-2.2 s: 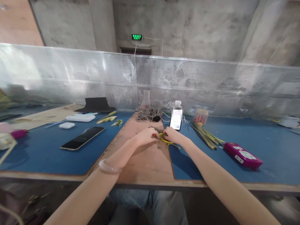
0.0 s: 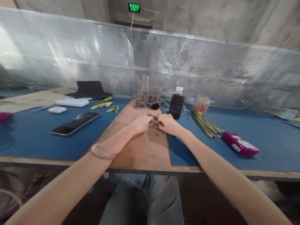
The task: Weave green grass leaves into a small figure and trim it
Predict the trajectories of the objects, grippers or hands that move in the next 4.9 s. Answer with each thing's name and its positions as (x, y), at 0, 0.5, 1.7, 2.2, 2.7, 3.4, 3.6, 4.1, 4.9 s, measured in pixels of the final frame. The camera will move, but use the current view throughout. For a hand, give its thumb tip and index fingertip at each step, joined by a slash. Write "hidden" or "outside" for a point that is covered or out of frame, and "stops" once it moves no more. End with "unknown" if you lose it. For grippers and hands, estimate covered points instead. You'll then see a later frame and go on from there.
woven green grass figure: (156, 123) (155, 119) (155, 125) (153, 126) (152, 127) (153, 125) (152, 125) (153, 127) (152, 128)
red and yellow handled scissors: (157, 119) (160, 123) (169, 110) (172, 113) (172, 117) (171, 122) (169, 123) (166, 124) (165, 125)
left hand: (151, 124)/(152, 125) (155, 120)/(154, 120) (154, 124)/(152, 124) (154, 123)/(153, 122) (151, 121)/(150, 123) (152, 117)/(151, 119) (153, 118)/(152, 119) (154, 120)/(152, 121) (154, 121)/(150, 121)
right hand: (159, 124)/(160, 125) (160, 117)/(158, 118) (166, 115)/(171, 112) (171, 118)/(169, 118) unknown

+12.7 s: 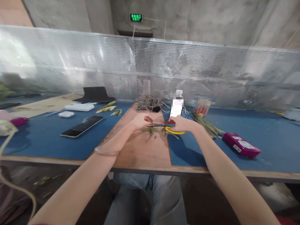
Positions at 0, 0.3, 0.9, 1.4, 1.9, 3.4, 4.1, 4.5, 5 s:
left hand: (153, 124)/(153, 122) (152, 124)/(153, 122) (153, 124)/(153, 123) (154, 120)/(149, 126) (153, 122)/(150, 126) (153, 124)/(152, 124) (152, 125)/(152, 119) (154, 124)/(155, 119) (155, 125)/(155, 120)

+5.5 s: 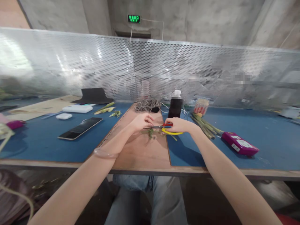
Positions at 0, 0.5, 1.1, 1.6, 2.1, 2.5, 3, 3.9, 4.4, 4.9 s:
woven green grass figure: (150, 132) (149, 132) (148, 130) (148, 130) (148, 131) (147, 129) stops
right hand: (164, 131)/(165, 127) (165, 131)/(166, 127) (163, 131)/(165, 127) (163, 130)/(166, 126) (162, 132)/(166, 129) (162, 132)/(167, 131) (164, 132)/(167, 132) stops

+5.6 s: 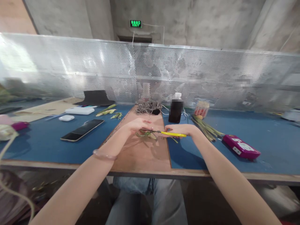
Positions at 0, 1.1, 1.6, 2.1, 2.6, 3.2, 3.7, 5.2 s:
left hand: (153, 128)/(153, 123) (154, 129)/(152, 122) (154, 129)/(152, 122) (154, 130)/(152, 120) (154, 130)/(150, 119) (154, 131)/(146, 125) stops

